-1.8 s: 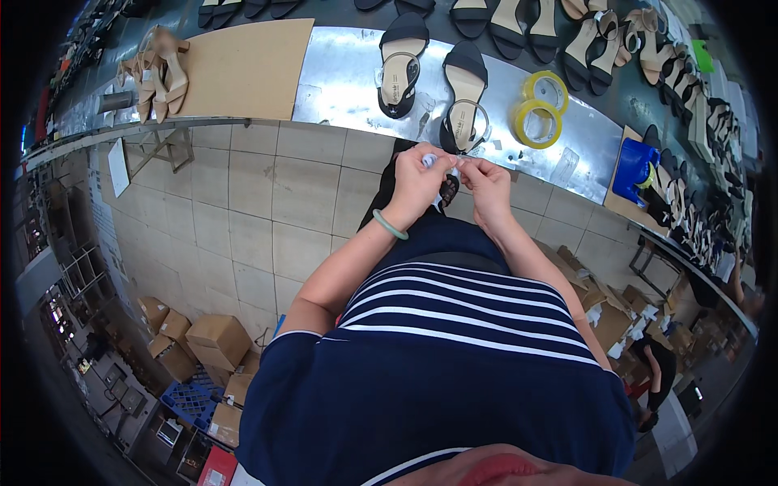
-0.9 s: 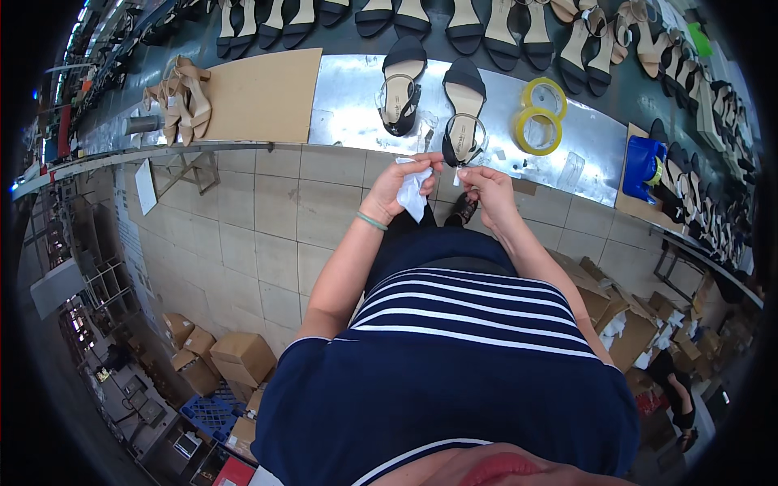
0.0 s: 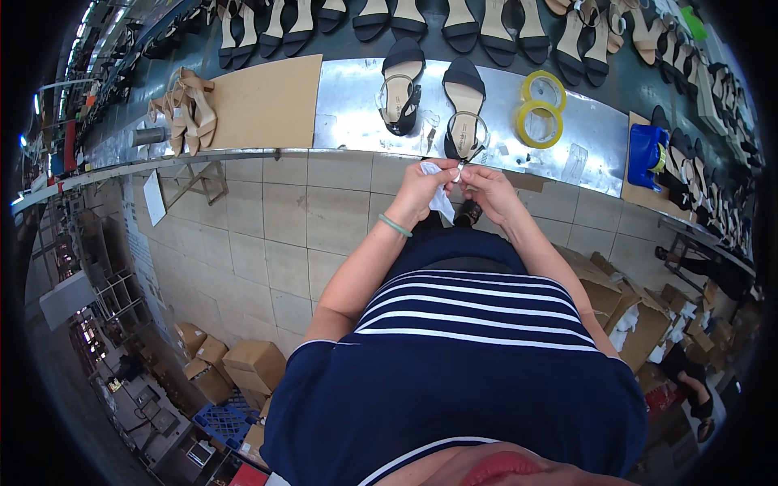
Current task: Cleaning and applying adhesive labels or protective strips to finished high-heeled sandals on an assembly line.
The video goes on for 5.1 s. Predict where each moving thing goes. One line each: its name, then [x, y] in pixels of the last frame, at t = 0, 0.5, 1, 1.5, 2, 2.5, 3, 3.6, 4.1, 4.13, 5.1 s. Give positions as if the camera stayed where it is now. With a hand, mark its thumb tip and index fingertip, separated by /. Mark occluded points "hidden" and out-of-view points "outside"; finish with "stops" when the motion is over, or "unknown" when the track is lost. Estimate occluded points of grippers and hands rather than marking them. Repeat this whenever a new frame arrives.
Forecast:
bunch of white tissue paper: [439, 197] [437, 198] [429, 206] [427, 199] [438, 245] [385, 278] [350, 335] [336, 322] [325, 312] [314, 309] [234, 235]
small piece of white tissue paper: hidden hidden hidden hidden hidden [379, 240] [379, 240] [292, 268] [272, 278] [266, 279] [266, 227]
left hand: [456, 170]/[456, 166] [455, 172]/[456, 167] [436, 166]/[449, 168] [410, 167]/[420, 158] [424, 226]/[432, 215] [372, 266]/[378, 256] [346, 327]/[346, 322] [338, 330]/[344, 327] [323, 307]/[320, 303] [312, 304]/[310, 299] [241, 223]/[254, 223]
right hand: [466, 171]/[459, 176] [476, 179]/[473, 179] [461, 174]/[454, 175] [452, 221]/[447, 218] [460, 234]/[457, 234] [414, 260]/[416, 261] [369, 282]/[365, 275] [305, 267]/[298, 265] [273, 278]/[270, 269] [266, 277]/[262, 268] [291, 225]/[279, 226]

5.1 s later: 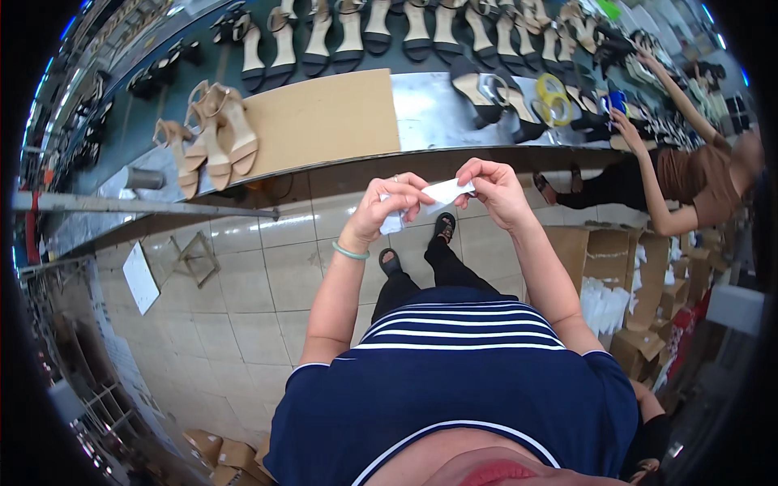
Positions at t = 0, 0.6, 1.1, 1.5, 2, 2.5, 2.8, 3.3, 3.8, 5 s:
bunch of white tissue paper: [390, 219] [515, 161] [538, 155] [536, 162] [506, 170] [484, 132] [482, 132] [486, 143] [481, 141] [492, 141]
small piece of white tissue paper: [445, 192] [545, 159] [559, 147] [552, 153] [519, 151] [512, 136] [508, 140] [500, 128] [494, 125] [502, 124]
left hand: [411, 195]/[426, 192] [542, 158]/[535, 158] [558, 148]/[553, 145] [549, 146]/[551, 142] [521, 152]/[517, 145] [498, 124]/[484, 120] [495, 126]/[490, 128] [497, 126]/[485, 123] [491, 125]/[489, 126] [495, 123]/[495, 126]
right hand: [471, 184]/[464, 184] [565, 154]/[553, 137] [568, 145]/[561, 129] [555, 145]/[552, 143] [524, 155]/[518, 141] [515, 133]/[514, 131] [511, 137]/[511, 137] [501, 123]/[499, 122] [497, 125]/[497, 115] [512, 123]/[508, 118]

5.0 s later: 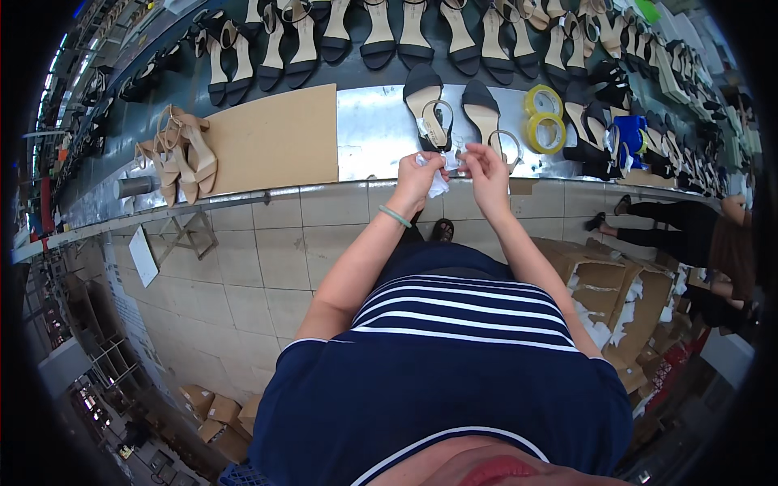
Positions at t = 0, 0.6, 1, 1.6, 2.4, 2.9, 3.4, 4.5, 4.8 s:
bunch of white tissue paper: [435, 181] [426, 181] [423, 187] [410, 179] [429, 191] [419, 190] [414, 197] [399, 196] [395, 197]
small piece of white tissue paper: [452, 159] [443, 163] [441, 169] [439, 162] [441, 169] [439, 173] [433, 175] [398, 170] [395, 170]
left hand: [443, 159]/[444, 161] [438, 159]/[437, 159] [436, 164]/[438, 164] [428, 164]/[426, 158] [436, 169]/[443, 162] [433, 169]/[438, 173] [428, 174]/[429, 170] [403, 175]/[397, 170] [398, 174]/[392, 170]
right hand: [466, 159]/[464, 151] [450, 160]/[442, 157] [441, 160]/[440, 163] [444, 160]/[444, 162] [443, 161]/[443, 166] [440, 161]/[439, 162] [436, 166]/[437, 166] [634, 159]/[632, 164] [640, 160]/[634, 162]

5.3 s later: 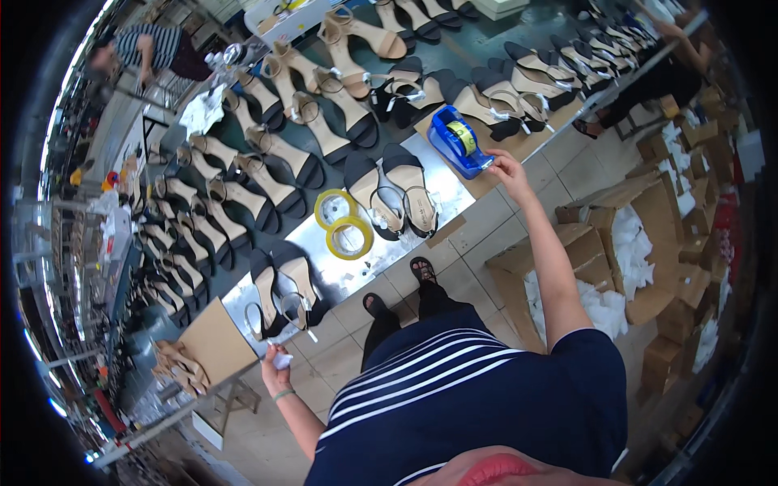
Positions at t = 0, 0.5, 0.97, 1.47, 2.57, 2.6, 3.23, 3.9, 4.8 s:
black ankle-strap sandal: [266, 293] [263, 300] [255, 311] [246, 321] [251, 315] stops
left hand: [273, 347]/[271, 343] [280, 338]/[280, 334] [283, 338]/[283, 331] stops
right hand: [490, 169]/[492, 172] [498, 171]/[498, 167] [321, 346]/[321, 344] [281, 348]/[250, 329] [285, 333]/[266, 298] [285, 333]/[266, 298] [288, 344]/[290, 338] [290, 334]/[293, 335] [289, 336]/[293, 336]

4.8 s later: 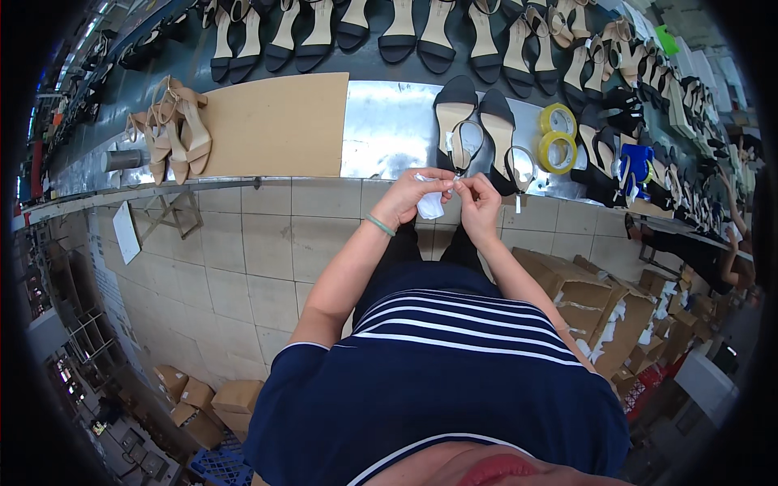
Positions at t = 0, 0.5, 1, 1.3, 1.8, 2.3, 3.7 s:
black ankle-strap sandal: [500, 137] [500, 137] [500, 137] [500, 137] [500, 137] [500, 137] [696, 140]
black ankle-strap sandal: [453, 122] [455, 123] [458, 124] [459, 123] [469, 124] [471, 127] [705, 116]
bunch of white tissue paper: [429, 203] [435, 202] [438, 211] [435, 212] [395, 203] [393, 153] [517, 120]
left hand: [450, 183]/[452, 179] [453, 187]/[453, 180] [451, 187]/[452, 180] [448, 188]/[447, 182] [403, 177]/[402, 168] [404, 122]/[412, 113] [524, 96]/[514, 87]
right hand: [458, 183]/[459, 187] [465, 189]/[462, 193] [458, 184]/[452, 189] [462, 193]/[459, 191] [447, 182]/[447, 184] [475, 229]/[472, 223] [723, 124]/[718, 127]

